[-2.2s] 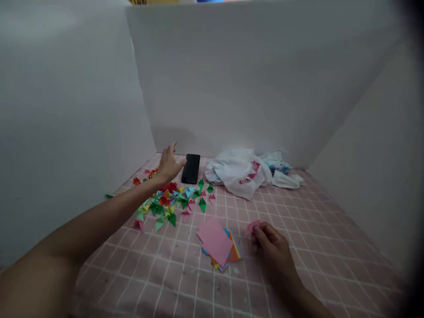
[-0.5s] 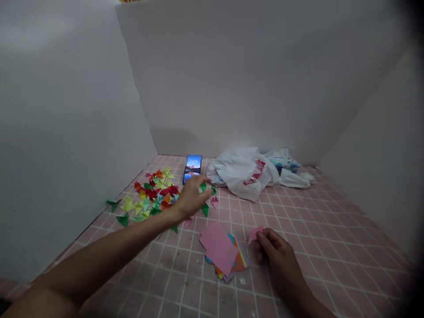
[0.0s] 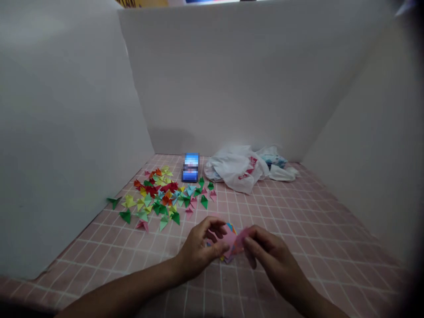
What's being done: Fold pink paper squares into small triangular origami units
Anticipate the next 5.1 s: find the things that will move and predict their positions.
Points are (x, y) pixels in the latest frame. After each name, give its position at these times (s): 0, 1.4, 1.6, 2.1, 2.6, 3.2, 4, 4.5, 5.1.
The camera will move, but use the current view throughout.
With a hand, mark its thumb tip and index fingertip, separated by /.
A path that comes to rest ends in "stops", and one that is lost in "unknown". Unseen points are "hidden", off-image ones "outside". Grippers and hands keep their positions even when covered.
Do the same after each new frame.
folded pink paper: (239, 241) (216, 233) (216, 234) (220, 236) (222, 234) (216, 224) (218, 229) (219, 228) (219, 234)
left hand: (229, 244)/(226, 225) (215, 228)/(211, 235) (216, 234)/(213, 242) (219, 231)/(215, 240) (216, 223)/(212, 232) (215, 222)/(211, 230) (218, 228)/(215, 236) (218, 229)/(215, 234) (217, 236)/(215, 236)
right hand: (242, 236)/(243, 252) (216, 228)/(219, 238) (214, 232)/(218, 240) (222, 224)/(224, 236) (227, 217)/(230, 230) (218, 227)/(220, 236) (220, 233)/(220, 236) stops

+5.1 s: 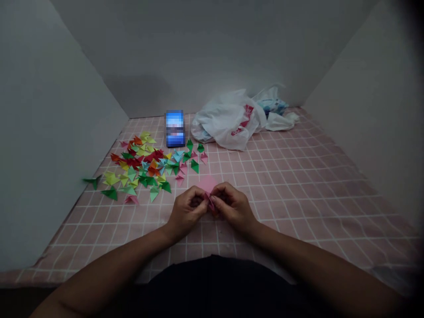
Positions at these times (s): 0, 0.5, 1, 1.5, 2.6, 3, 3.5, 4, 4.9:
right hand: (209, 199)/(213, 200) (212, 199)/(211, 201) (209, 202)/(209, 200) (207, 202)/(210, 203) (213, 198)/(205, 194) (207, 202)/(208, 200) (209, 201)/(208, 200) (212, 199)/(211, 206) (214, 201)/(213, 208)

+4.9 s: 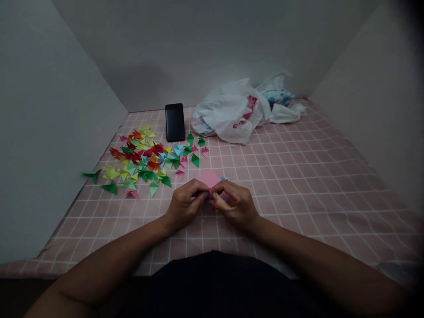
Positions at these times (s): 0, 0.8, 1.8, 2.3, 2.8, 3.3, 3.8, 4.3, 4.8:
folded pink paper: (211, 193) (211, 194) (210, 195) (210, 194) (212, 184) (209, 187) (208, 188) (206, 192) (208, 195)
left hand: (207, 192)/(209, 195) (207, 192)/(208, 194) (206, 191)/(209, 196) (204, 191)/(208, 195) (203, 190)/(207, 190) (201, 186)/(202, 185) (207, 189)/(204, 181) (208, 191)/(204, 182) (208, 189)/(205, 185)
right hand: (214, 193)/(213, 200) (215, 193)/(215, 199) (213, 191)/(211, 196) (215, 191)/(213, 196) (214, 186)/(215, 188) (213, 188)/(216, 187) (212, 191)/(220, 196) (207, 192)/(211, 192) (204, 196)/(212, 192)

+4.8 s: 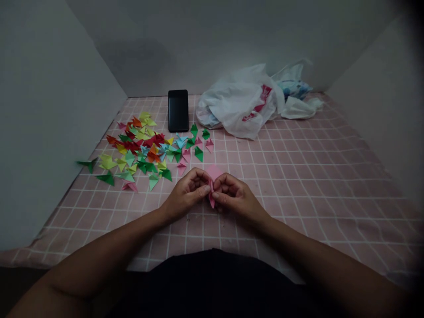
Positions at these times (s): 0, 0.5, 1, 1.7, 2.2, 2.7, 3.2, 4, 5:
folded pink paper: (212, 193) (212, 198) (212, 201) (212, 204) (211, 188) (212, 189) (213, 191) (212, 187) (212, 192)
left hand: (212, 188)/(209, 183) (213, 188)/(209, 185) (213, 189)/(210, 192) (215, 195)/(212, 194) (209, 185)/(208, 183) (208, 188)/(206, 186) (210, 191)/(212, 191) (210, 186)/(206, 178) (214, 191)/(209, 191)
right hand: (209, 195)/(216, 191) (211, 192)/(217, 192) (213, 191)/(218, 195) (215, 193)/(218, 198) (213, 190)/(215, 187) stops

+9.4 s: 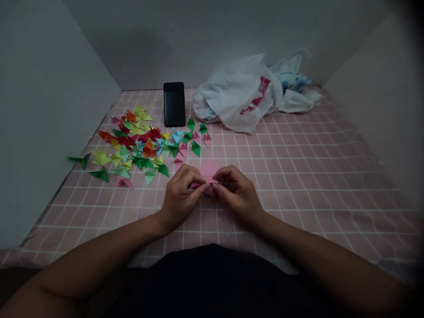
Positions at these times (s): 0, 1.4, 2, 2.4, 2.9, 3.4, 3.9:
folded pink paper: (207, 185) (210, 188) (210, 190) (211, 191) (212, 190) (214, 194) (212, 194)
right hand: (211, 185)/(216, 181) (215, 187)/(213, 176) (213, 188)/(216, 192) (215, 188)/(217, 194) (215, 186)/(218, 192) (217, 182)/(217, 191) (209, 188)/(214, 190)

